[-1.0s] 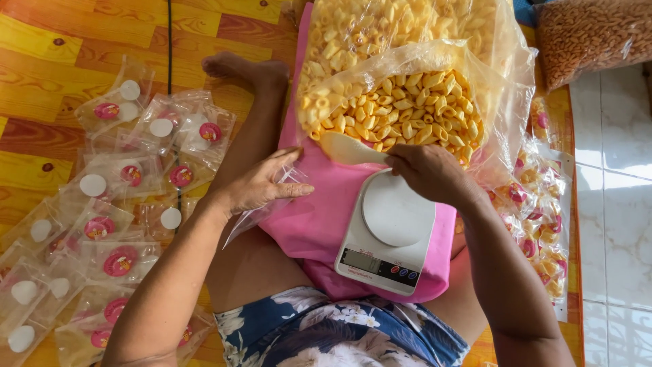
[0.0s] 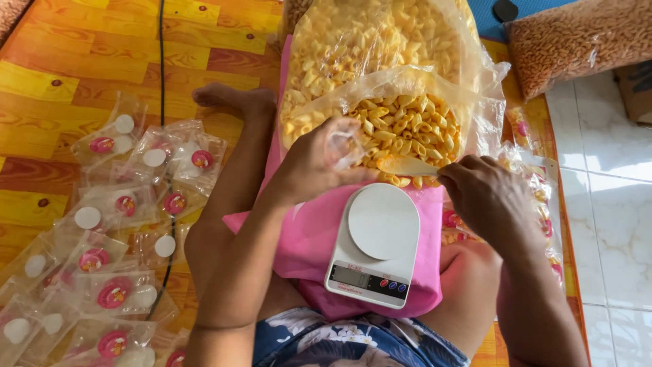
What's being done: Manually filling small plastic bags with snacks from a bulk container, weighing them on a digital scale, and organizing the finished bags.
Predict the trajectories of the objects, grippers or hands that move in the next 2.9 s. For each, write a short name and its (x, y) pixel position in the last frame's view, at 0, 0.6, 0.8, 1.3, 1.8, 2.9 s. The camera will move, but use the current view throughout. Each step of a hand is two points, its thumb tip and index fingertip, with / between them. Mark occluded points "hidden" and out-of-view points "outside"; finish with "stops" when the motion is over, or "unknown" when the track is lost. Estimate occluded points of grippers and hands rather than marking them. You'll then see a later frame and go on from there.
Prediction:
white plastic scoop spoon: (410, 166) (417, 158) (406, 147) (406, 140) (414, 151) (376, 168)
small clear plastic bag: (344, 147) (350, 123) (359, 127) (359, 146) (357, 150) (335, 140)
left hand: (371, 180)/(358, 126) (381, 145)/(346, 85) (395, 147)/(359, 99) (381, 173)/(361, 109) (369, 170)/(359, 110) (354, 156)/(329, 99)
right hand: (444, 174)/(444, 175) (440, 183)/(441, 181) (425, 169)/(424, 166) (431, 169)/(435, 163) (458, 174)/(459, 166) (412, 165)/(423, 177)

